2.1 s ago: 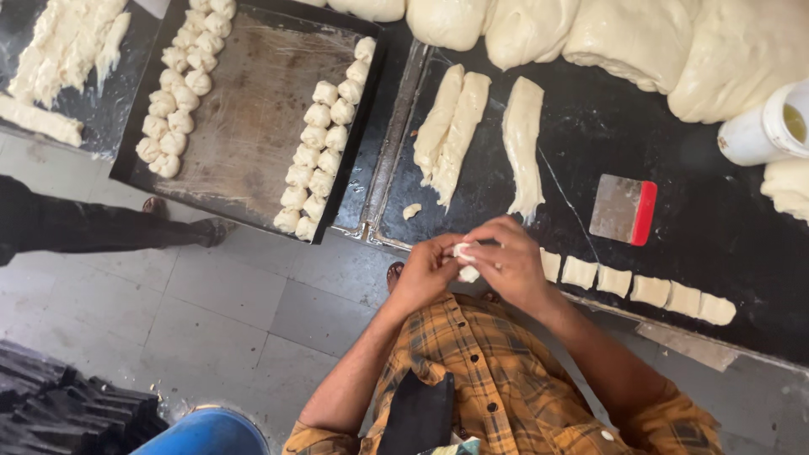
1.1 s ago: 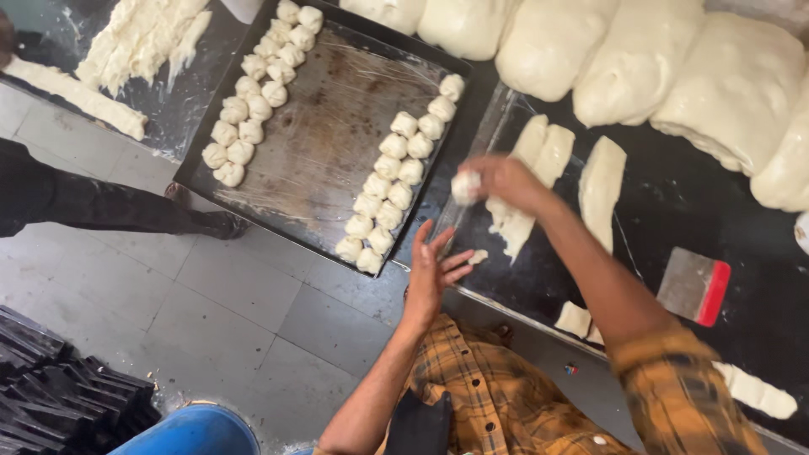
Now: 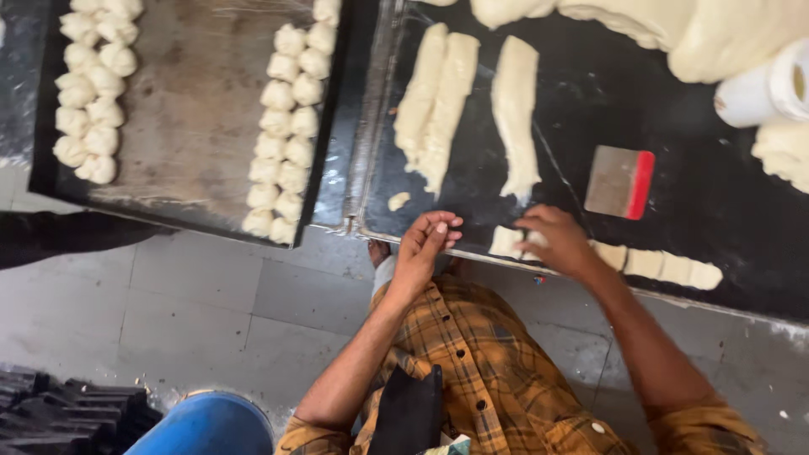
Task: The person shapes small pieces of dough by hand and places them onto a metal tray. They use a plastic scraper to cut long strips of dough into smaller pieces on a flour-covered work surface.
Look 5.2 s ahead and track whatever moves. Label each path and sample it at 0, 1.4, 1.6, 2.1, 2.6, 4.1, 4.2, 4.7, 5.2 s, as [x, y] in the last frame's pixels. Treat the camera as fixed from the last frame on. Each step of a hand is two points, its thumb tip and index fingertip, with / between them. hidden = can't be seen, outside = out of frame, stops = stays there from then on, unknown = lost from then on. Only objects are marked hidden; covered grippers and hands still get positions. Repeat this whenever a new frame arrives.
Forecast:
small dough piece: [508, 241] [432, 241] [472, 259] [513, 281] [470, 268] [314, 5] [313, 5] outside outside
small dough piece: [557, 245] [557, 245] [557, 245] [557, 245] [557, 245] [557, 245] [557, 245] [557, 245] [560, 267]
left hand: [442, 225]/[451, 218] [426, 232]/[433, 205] [461, 254]/[462, 208] [486, 264]/[508, 244] [475, 270]/[472, 238] [288, 188]/[306, 164] [291, 190]/[305, 168] [415, 198]/[431, 191] [525, 262]/[528, 250]
right hand: [518, 245]/[520, 223] [445, 260]/[442, 239] [475, 236]/[465, 218] [489, 279]/[518, 236] [486, 249]/[479, 239] [317, 5]/outside [318, 12]/outside [559, 179]/[560, 163] [560, 277]/[570, 268]

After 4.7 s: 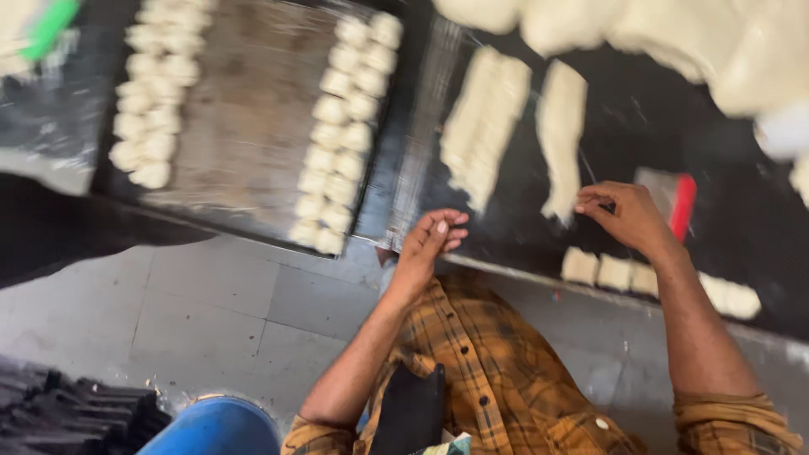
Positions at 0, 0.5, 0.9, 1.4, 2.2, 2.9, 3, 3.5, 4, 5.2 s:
small dough piece: [580, 267] [576, 295] [504, 263] [491, 217] [506, 245] [544, 261] [535, 258] [463, 252] [375, 251] [292, 232]
left hand: [441, 223]/[457, 216] [544, 289]/[546, 277] [507, 260]/[511, 251] [496, 220]/[496, 203] [513, 248]/[519, 223] [549, 271]/[559, 250] [548, 277]/[550, 249] [451, 251]/[465, 234] [377, 259]/[373, 232] [487, 239]/[491, 228]
right hand: [579, 210]/[580, 195] [576, 305]/[587, 297] [575, 241]/[576, 231] [553, 241]/[549, 233] [521, 245]/[520, 232] [567, 268]/[552, 240] [546, 259]/[543, 240] [466, 286]/[461, 264] [389, 247]/[361, 224] [611, 241]/[614, 226]

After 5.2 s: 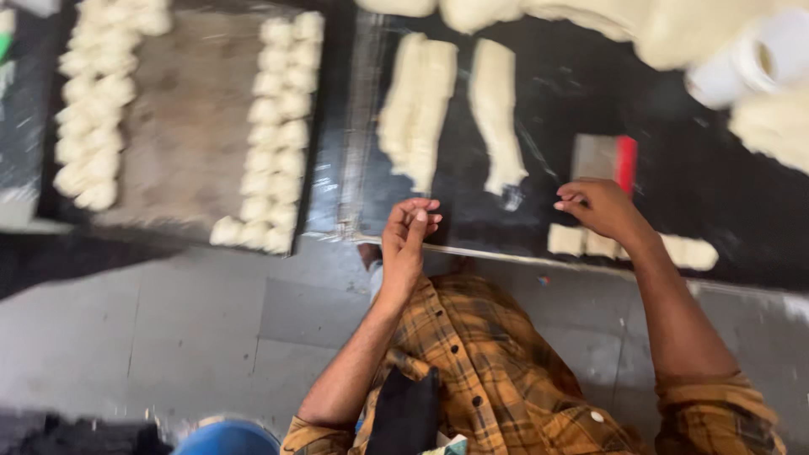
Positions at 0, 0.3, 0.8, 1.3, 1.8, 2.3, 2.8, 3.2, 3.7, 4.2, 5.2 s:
small dough piece: [566, 240] [581, 260] [482, 227] [438, 196] [429, 189] [433, 212] [502, 249] [462, 268] [386, 253] [276, 226] [261, 194]
left hand: [421, 214]/[426, 204] [527, 251]/[530, 243] [477, 231]/[477, 220] [434, 202]/[432, 190] [425, 203]/[438, 185] [442, 218]/[450, 197] [474, 262]/[485, 231] [458, 258]/[451, 232] [402, 239]/[410, 214] [273, 251]/[284, 222] [456, 207]/[466, 207]
right hand: [558, 207]/[560, 192] [574, 273]/[584, 263] [528, 209]/[531, 196] [499, 210]/[497, 200] [448, 203]/[441, 189] [448, 221]/[443, 206] [492, 240]/[485, 185] [457, 241]/[454, 227] [409, 257]/[398, 220] [319, 212]/[305, 201] [603, 201]/[604, 187]

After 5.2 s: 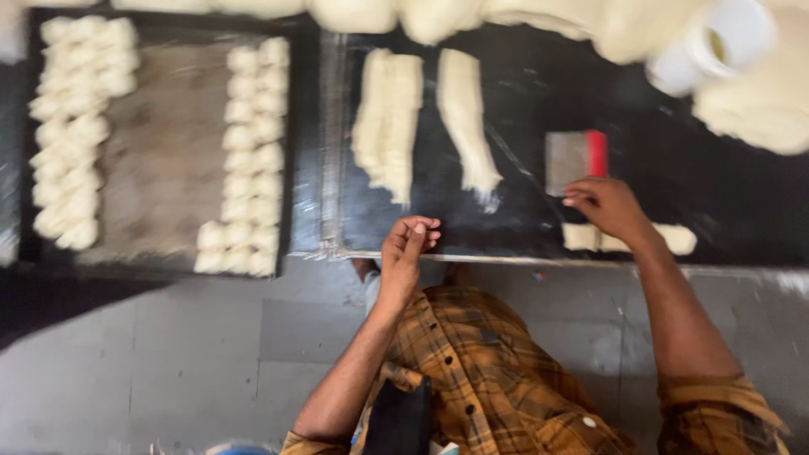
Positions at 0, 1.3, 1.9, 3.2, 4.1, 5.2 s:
small dough piece: [580, 236] [410, 210] [438, 222] [441, 217] [411, 221] [215, 188]
left hand: [420, 225]/[431, 224] [412, 206]/[415, 200] [441, 230]/[453, 216] [446, 233]/[432, 205] [413, 215]/[411, 188] [329, 206]/[340, 202]
right hand: [568, 201]/[568, 188] [500, 221]/[494, 214] [462, 234]/[453, 224] [446, 207]/[440, 193] [428, 213]/[397, 190] [423, 164]/[419, 144]

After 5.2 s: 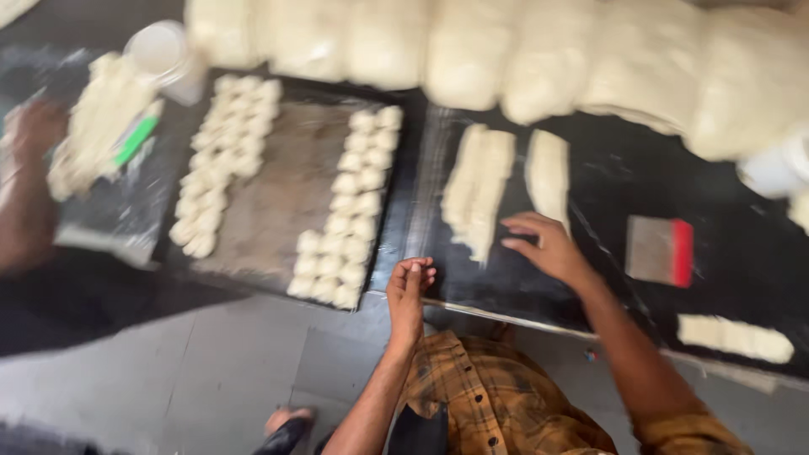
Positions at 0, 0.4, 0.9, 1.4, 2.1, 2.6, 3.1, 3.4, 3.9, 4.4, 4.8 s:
small dough piece: [699, 330] [695, 340] [633, 324] [542, 273] [547, 270] [577, 282] [596, 294] [575, 291] [527, 268] [413, 225] [332, 200]
left hand: [414, 263]/[423, 261] [557, 288]/[563, 292] [603, 307]/[607, 302] [524, 272]/[519, 254] [522, 265]/[530, 253] [551, 272]/[560, 261] [574, 299]/[583, 278] [558, 298]/[559, 277] [512, 269]/[520, 249] [380, 242]/[392, 222] [370, 250]/[380, 243]
right hand: [507, 241]/[506, 222] [687, 339]/[691, 319] [613, 321]/[619, 293] [556, 261]/[555, 251] [551, 272]/[543, 264] [565, 291]/[565, 276] [600, 296]/[574, 273] [562, 283]/[563, 269] [519, 275]/[525, 240] [419, 232]/[402, 218] [334, 212]/[325, 191]

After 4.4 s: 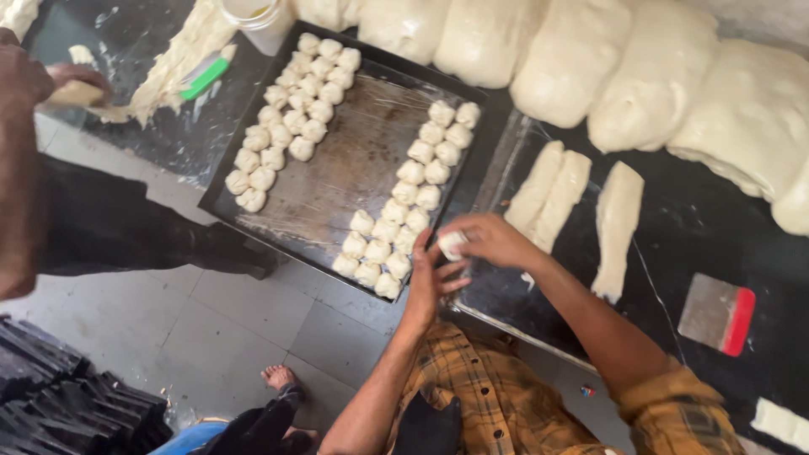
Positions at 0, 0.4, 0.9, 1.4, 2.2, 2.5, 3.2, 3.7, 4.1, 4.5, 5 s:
small dough piece: [453, 244] [375, 197] [387, 202] stops
small dough piece: [774, 418] [774, 418] [774, 418] [720, 420] [617, 359] [582, 331] [478, 276] [563, 309] [588, 328] [626, 350] [625, 363]
left hand: [417, 254]/[430, 234] [403, 256]/[413, 250] [537, 293]/[546, 298] [606, 348]/[609, 353] [609, 357]/[613, 337] [576, 328]/[578, 311] [471, 275]/[468, 261] [550, 302]/[556, 298] [576, 326]/[577, 311] [601, 343]/[606, 329] [604, 353]/[615, 340]
right hand: [455, 250]/[442, 232] [374, 208]/[369, 185] [702, 348]/[714, 339] [719, 426]/[729, 406] [619, 352]/[630, 322] [584, 330]/[588, 304] [606, 304]/[608, 295] [601, 308]/[602, 299] [606, 354]/[607, 340] [628, 363]/[633, 356] [607, 381]/[620, 365]

